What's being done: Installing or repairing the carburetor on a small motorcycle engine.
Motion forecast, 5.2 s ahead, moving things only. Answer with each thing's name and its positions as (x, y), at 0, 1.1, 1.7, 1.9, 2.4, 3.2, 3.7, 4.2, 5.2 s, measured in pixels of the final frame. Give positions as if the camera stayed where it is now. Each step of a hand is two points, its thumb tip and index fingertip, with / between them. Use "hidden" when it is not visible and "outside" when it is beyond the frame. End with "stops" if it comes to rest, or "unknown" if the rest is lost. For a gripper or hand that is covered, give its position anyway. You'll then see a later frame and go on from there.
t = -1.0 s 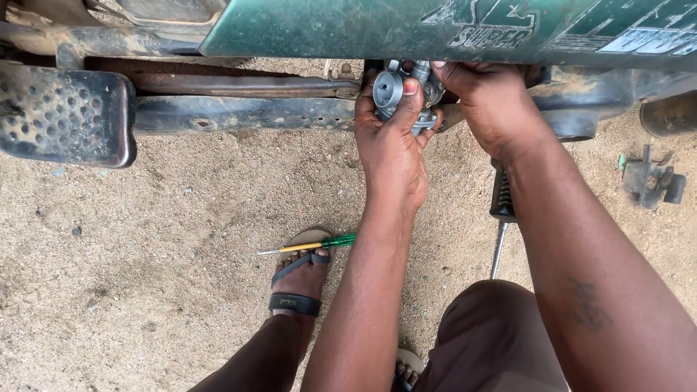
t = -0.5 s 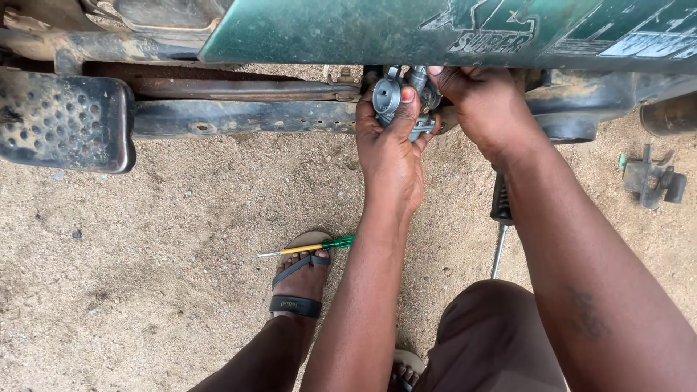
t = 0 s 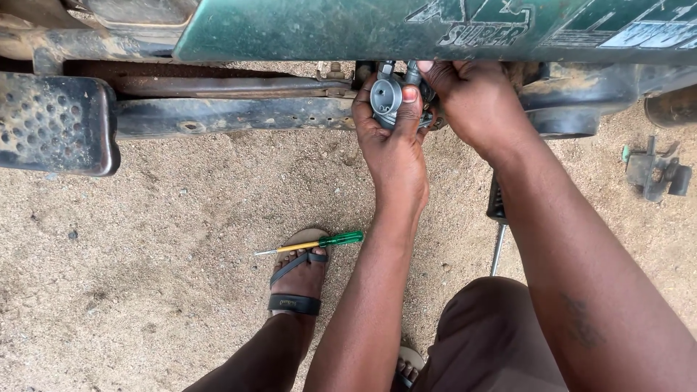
right hand: (421, 60)/(419, 60) (408, 68)/(414, 55) (420, 63)/(428, 44) (420, 65)/(425, 48) (411, 65)/(421, 47) (425, 67)/(427, 49) (412, 69)/(421, 48) (417, 70)/(423, 53) (421, 72)/(419, 54)

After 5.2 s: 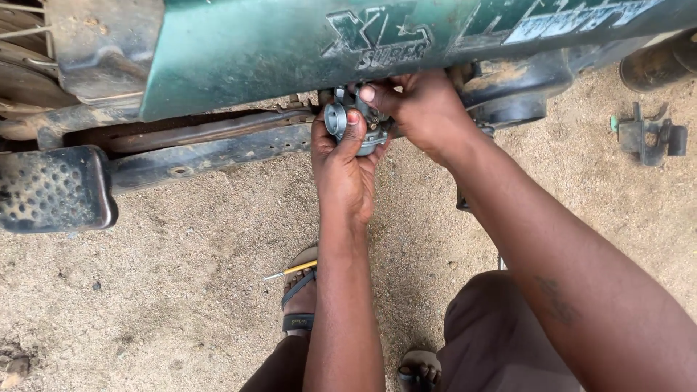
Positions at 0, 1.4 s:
left hand: (354, 115)/(342, 103) (373, 94)/(331, 75)

